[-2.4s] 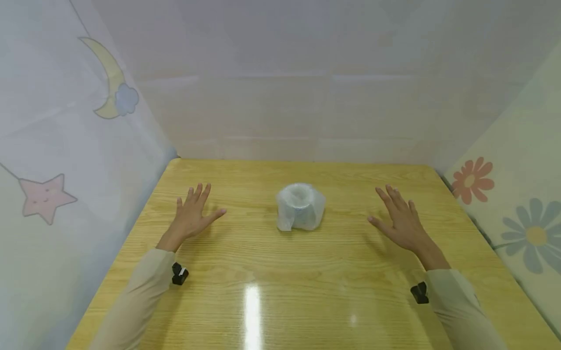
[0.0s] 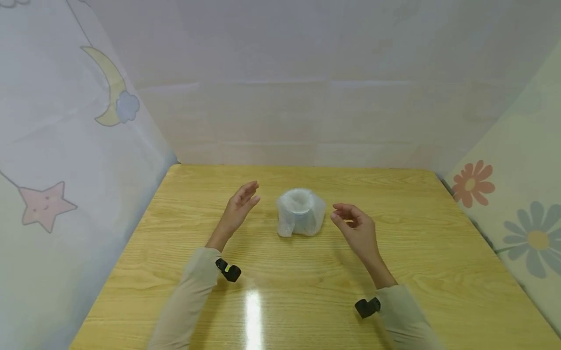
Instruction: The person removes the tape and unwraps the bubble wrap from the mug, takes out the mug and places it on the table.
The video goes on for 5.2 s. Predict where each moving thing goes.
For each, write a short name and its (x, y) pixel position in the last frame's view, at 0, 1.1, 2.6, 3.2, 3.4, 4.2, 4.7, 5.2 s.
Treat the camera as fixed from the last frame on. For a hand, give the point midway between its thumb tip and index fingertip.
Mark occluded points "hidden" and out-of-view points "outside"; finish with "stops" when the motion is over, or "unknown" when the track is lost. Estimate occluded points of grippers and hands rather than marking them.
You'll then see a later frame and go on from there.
left hand: (262, 191) (280, 189) (290, 199) stops
right hand: (339, 213) (318, 223) (311, 221) (311, 221) (312, 222) (311, 226) (309, 230) (306, 233)

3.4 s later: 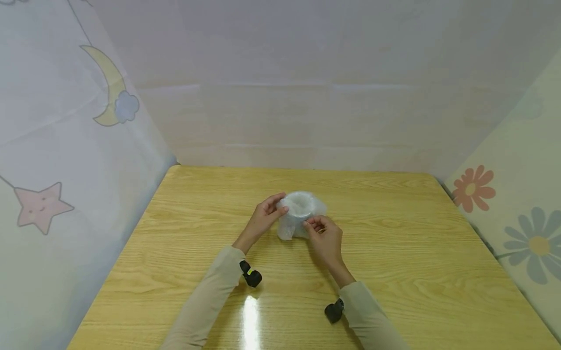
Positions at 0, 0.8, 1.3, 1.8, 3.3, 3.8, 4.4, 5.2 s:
right hand: (312, 225) (311, 230) (310, 233) (306, 237) (314, 223) (320, 211) (319, 211) (313, 213)

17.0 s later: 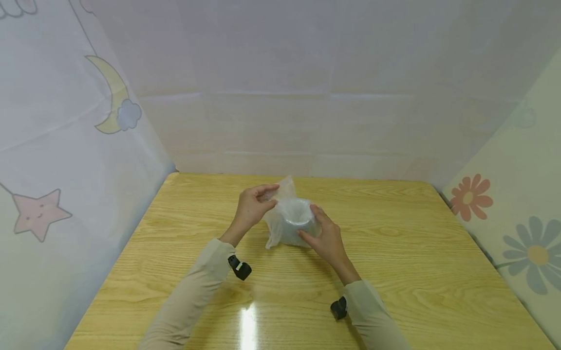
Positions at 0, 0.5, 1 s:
left hand: (283, 194) (276, 191) (268, 188)

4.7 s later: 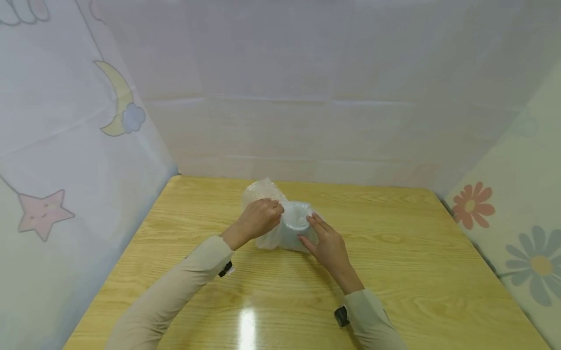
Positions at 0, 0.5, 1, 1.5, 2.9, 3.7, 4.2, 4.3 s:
left hand: (285, 214) (285, 211) (282, 204) (278, 199) (282, 204) (273, 193) stops

